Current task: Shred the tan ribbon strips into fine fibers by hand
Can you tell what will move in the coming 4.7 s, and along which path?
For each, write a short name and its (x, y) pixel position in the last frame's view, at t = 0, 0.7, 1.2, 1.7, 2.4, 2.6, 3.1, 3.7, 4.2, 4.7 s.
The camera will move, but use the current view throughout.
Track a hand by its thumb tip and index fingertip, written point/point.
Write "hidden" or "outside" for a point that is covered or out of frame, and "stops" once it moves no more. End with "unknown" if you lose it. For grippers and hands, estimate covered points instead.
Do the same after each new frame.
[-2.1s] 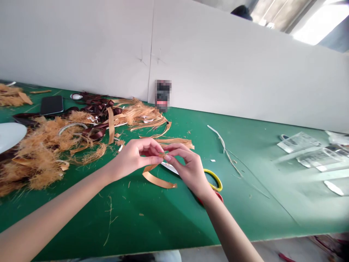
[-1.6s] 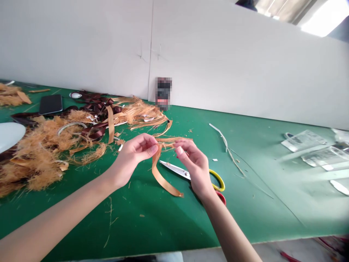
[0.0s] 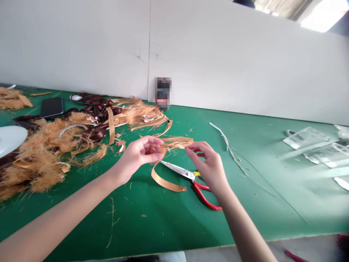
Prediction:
tan ribbon strip: (157, 178) (159, 172) (157, 173) (157, 174) (159, 174) (159, 174) (153, 174) (156, 148) (159, 149) (164, 143)
scissors with red and yellow handles: (194, 177) (194, 174) (198, 170) (194, 171) (195, 173) (194, 173) (196, 169) (196, 178) (195, 169) (195, 169)
left hand: (165, 155)/(162, 144) (159, 144)/(156, 144) (163, 145)/(158, 138) (165, 150)/(161, 141) (167, 153)/(163, 144) (167, 154)/(163, 145) (164, 144)/(161, 137) (167, 122)/(166, 117) (172, 120)/(167, 122) (164, 113)/(161, 114)
right hand: (189, 151)/(186, 152) (207, 186)/(206, 181) (196, 184)/(203, 169) (191, 183)/(199, 176) (193, 181)/(201, 180) (194, 180)/(201, 180) (196, 178)/(203, 180) (208, 182)/(206, 174) (172, 126)/(166, 131) (172, 127)/(168, 131)

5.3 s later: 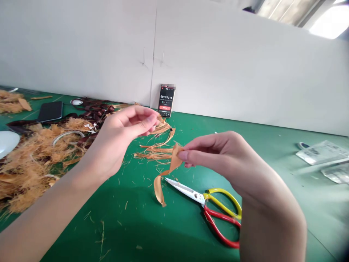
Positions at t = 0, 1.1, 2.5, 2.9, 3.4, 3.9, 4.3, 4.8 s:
tan ribbon strip: (165, 173) (170, 177) (171, 181) (171, 181) (171, 182) (172, 184) (162, 183) (123, 203)
left hand: (158, 117)/(160, 119) (183, 156)/(181, 157) (188, 164)/(182, 168) (186, 168)/(182, 170) (187, 170)/(181, 173) (187, 166)/(182, 168) (184, 156)/(181, 156) (164, 162)/(163, 168)
right hand: (180, 154)/(176, 160) (187, 142)/(183, 145) (191, 139)/(190, 145) (196, 135)/(193, 139) (201, 131)/(203, 142) (204, 128)/(208, 140) (197, 133)/(208, 143) (198, 153)/(198, 158)

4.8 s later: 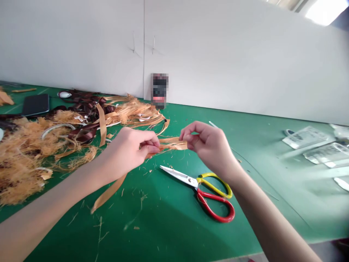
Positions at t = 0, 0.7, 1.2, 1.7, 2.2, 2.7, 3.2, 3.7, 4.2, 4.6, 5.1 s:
tan ribbon strip: (117, 185) (140, 150) (147, 189) (158, 181) (151, 179) (142, 170) (146, 157) (151, 141) (148, 165) (159, 153) (155, 155)
left hand: (156, 146)/(157, 152) (145, 146)/(144, 152) (173, 150)/(173, 152) (176, 145)/(176, 151) (175, 141)/(178, 140) (173, 128)/(170, 121) (162, 116)/(162, 119) (165, 117)/(161, 115) (171, 124)/(167, 114) (171, 124)/(166, 117) (171, 124)/(166, 120)
right hand: (190, 137)/(189, 140) (212, 159)/(203, 157) (180, 154)/(176, 151) (183, 148)/(180, 156) (179, 150)/(177, 157) (175, 134)/(173, 142) (164, 126)/(170, 126) (164, 131)/(170, 131) (171, 131)/(176, 131) (172, 127)/(180, 132) (173, 121)/(174, 115)

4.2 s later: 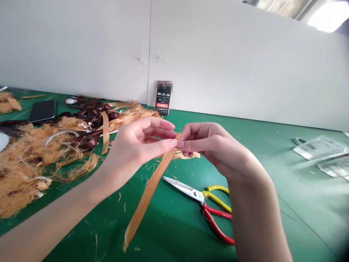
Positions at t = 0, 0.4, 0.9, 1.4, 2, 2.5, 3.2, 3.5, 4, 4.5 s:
tan ribbon strip: (152, 186) (164, 172) (160, 173) (170, 173) (172, 174) (158, 164) (170, 174) (162, 168) (160, 176) (159, 174)
left hand: (177, 140)/(173, 128) (177, 139)/(172, 131) (177, 138)/(172, 133) (175, 138)/(175, 141) (174, 136)/(168, 136) (177, 140)/(172, 145) (178, 139)/(175, 131) (180, 145)/(173, 133) (179, 151)/(174, 140) (179, 148)/(173, 138)
right hand: (177, 147)/(183, 147) (178, 142)/(188, 148) (180, 136)/(180, 129) (178, 139)/(179, 131) (183, 140)/(182, 131) (180, 145)/(183, 137) (184, 142)/(187, 135) (183, 142)/(184, 130) (190, 129)/(195, 121) (181, 143)/(184, 131)

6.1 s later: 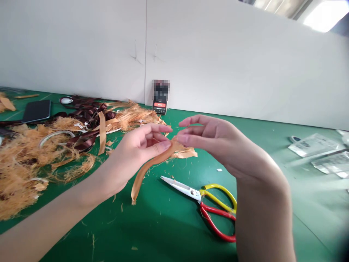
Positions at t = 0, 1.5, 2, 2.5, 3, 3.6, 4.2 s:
tan ribbon strip: (148, 164) (152, 170) (151, 169) (150, 173) (132, 187) (152, 179) (130, 184)
left hand: (173, 141)/(172, 131) (171, 139)/(168, 133) (170, 137)/(168, 130) (172, 141)/(174, 138) (170, 142)/(169, 139) (169, 139)/(169, 129) (170, 140)/(166, 132)
right hand: (180, 138)/(181, 128) (191, 121)/(206, 119) (175, 132)/(183, 121) (169, 148)/(180, 122) (170, 147)/(182, 124) (169, 149)/(179, 132) (180, 141)/(174, 149)

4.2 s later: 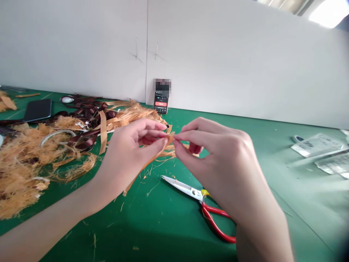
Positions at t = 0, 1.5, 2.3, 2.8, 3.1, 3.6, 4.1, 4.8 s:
tan ribbon strip: (131, 184) (164, 150) (157, 170) (158, 176) (155, 171) (154, 167) (159, 176) (157, 171)
left hand: (171, 140)/(167, 131) (173, 144)/(171, 137) (170, 140)/(171, 133) (172, 140)/(169, 136) (172, 141)/(168, 136) (165, 134)/(167, 130) (172, 140)/(171, 148) (172, 140)/(174, 139)
right hand: (181, 141)/(176, 150) (190, 136)/(185, 142) (171, 144)/(180, 125) (171, 143)/(180, 124) (173, 142)/(178, 128) (174, 142)/(188, 130) (175, 146)/(184, 134) (180, 141)/(186, 135)

